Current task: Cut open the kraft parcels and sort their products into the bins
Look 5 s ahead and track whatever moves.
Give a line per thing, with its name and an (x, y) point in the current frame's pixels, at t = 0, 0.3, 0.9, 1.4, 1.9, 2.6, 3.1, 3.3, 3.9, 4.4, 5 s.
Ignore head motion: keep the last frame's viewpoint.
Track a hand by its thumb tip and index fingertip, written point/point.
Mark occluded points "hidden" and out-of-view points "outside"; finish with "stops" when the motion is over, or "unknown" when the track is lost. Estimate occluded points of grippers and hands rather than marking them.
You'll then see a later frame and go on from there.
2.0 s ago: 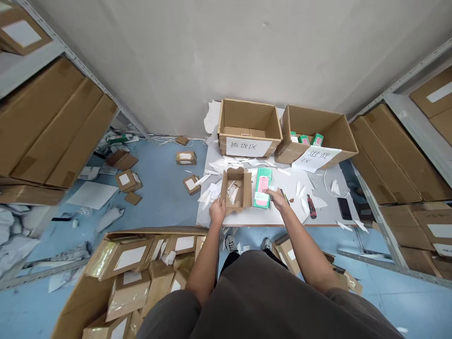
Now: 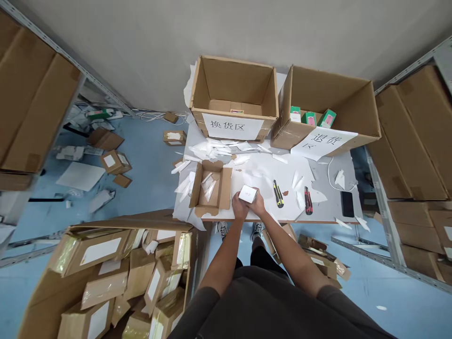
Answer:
left hand: (249, 201)/(241, 190) (244, 201)/(238, 189) (251, 199)/(251, 183) (245, 195)/(257, 181) unknown
right hand: (245, 199)/(251, 187) (245, 199)/(250, 189) (247, 202)/(250, 188) (247, 199)/(252, 186) (243, 198)/(252, 191) (253, 192)/(253, 182) (252, 190)/(250, 182) (248, 195)/(250, 185) (251, 196)/(253, 184) (252, 197)/(253, 185) (255, 196)/(256, 187)

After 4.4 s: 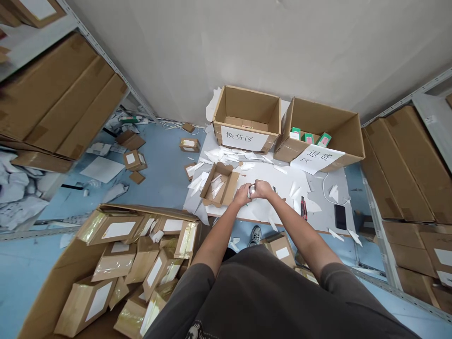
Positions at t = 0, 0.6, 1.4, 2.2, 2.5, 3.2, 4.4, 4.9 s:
pink thermos bottle: hidden hidden (256, 185) (291, 168) (298, 176) (294, 163) (307, 165) (300, 169)
left hand: (250, 199)/(253, 187) (253, 199)/(253, 188) (252, 198)/(250, 184) (262, 181)/(262, 170) (292, 202)/(287, 175) (300, 193)/(283, 161) (303, 198)/(283, 165) (300, 198)/(284, 167)
right hand: (253, 196)/(255, 187) (256, 196)/(258, 188) (256, 192)/(257, 183) (309, 152)/(293, 140) (327, 152)/(299, 131) (303, 180)/(298, 154) (302, 183)/(309, 156) (295, 188)/(309, 154)

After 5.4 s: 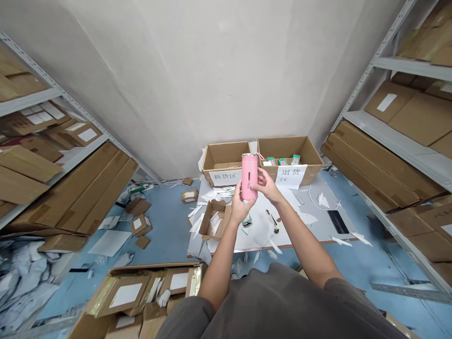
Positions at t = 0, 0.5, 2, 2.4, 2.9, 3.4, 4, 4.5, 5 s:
pink thermos bottle: (249, 176) (251, 173) (258, 189) (251, 197) (250, 208) (251, 212) (248, 212) (250, 218) (250, 219)
left hand: (258, 196)/(243, 179) (255, 192)/(244, 177) (246, 208)/(243, 203) (251, 222)/(249, 216) (254, 223)/(245, 210) (252, 223)/(248, 213) stops
right hand: (248, 187)/(252, 166) (250, 174)/(252, 160) (257, 186)/(261, 182) (251, 195)/(255, 190) (249, 209)/(254, 201) (248, 218)/(252, 206) (250, 216)/(247, 205) (250, 223)/(248, 216) (255, 227)/(249, 221)

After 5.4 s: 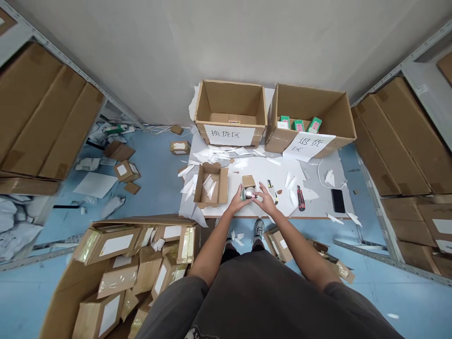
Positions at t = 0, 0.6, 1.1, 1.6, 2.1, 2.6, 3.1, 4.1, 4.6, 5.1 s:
green and white product box: (248, 191) (248, 193) (248, 194) (247, 193) (248, 194) (251, 181) (298, 102) (280, 111) stops
small open kraft parcel: (211, 185) (211, 185) (211, 185) (211, 185) (211, 185) (211, 185) (211, 185) (211, 185) (206, 193) (208, 192)
left hand: (253, 200)/(243, 183) (244, 197)/(247, 194) (250, 202)/(247, 193) (250, 199)/(247, 193) (250, 201)/(246, 186) (250, 188)/(252, 175) (308, 108)/(311, 85) (268, 108)/(266, 77) (201, 189)/(204, 173) (206, 213)/(210, 208)
right hand: (252, 199)/(252, 194) (253, 200)/(254, 191) (253, 201)/(251, 193) (253, 195)/(250, 189) (253, 203)/(251, 185) (256, 188)/(256, 172) (314, 107)/(324, 77) (283, 107)/(288, 80) (213, 180)/(211, 164) (215, 212)/(213, 206)

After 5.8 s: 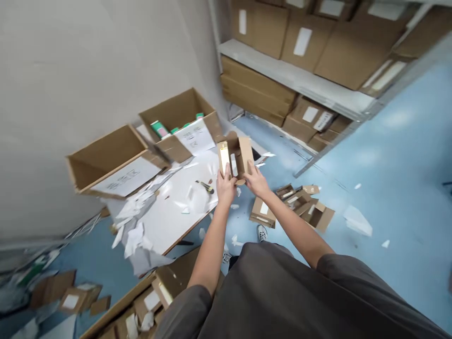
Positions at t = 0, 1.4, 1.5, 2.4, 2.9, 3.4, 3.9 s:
thin white wrapping paper: (196, 200) (196, 200) (196, 200) (197, 204) (196, 204) (188, 210) (146, 198)
left hand: (235, 188)/(239, 181) (191, 195)/(179, 177) (185, 197)/(171, 180) (195, 212)/(189, 204) (193, 208)/(195, 204) (183, 210)/(182, 208) (143, 242)/(131, 244)
right hand: (246, 182)/(241, 179) (217, 176)/(212, 162) (209, 179)/(204, 165) (205, 208)/(198, 197) (199, 208)/(193, 201) (188, 208)/(185, 209) (145, 197)/(142, 194)

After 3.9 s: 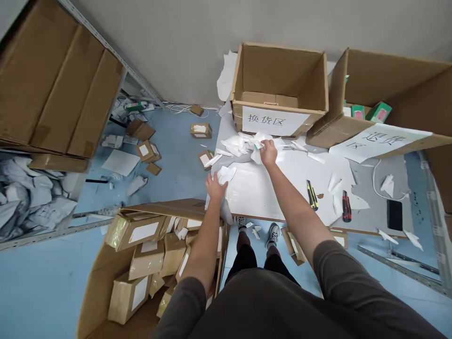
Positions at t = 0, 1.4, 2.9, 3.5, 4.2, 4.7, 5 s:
bunch of white paper scraps: (225, 173) (235, 146) (234, 143) stops
white paper strips: (335, 189) (335, 189) (333, 183) (323, 164) (277, 144) hidden hidden
left hand: (227, 183)/(218, 174) (232, 159)/(233, 151) (327, 180)/(326, 181) (308, 164)/(309, 163) (259, 143)/(258, 131) (356, 162)/(368, 144) (405, 191)/(416, 178)
right hand: (263, 149)/(261, 143) (271, 163)/(273, 149) (334, 203)/(329, 200) (332, 175)/(327, 171) (281, 146)/(285, 135) (384, 180)/(398, 170) (438, 221)/(449, 215)

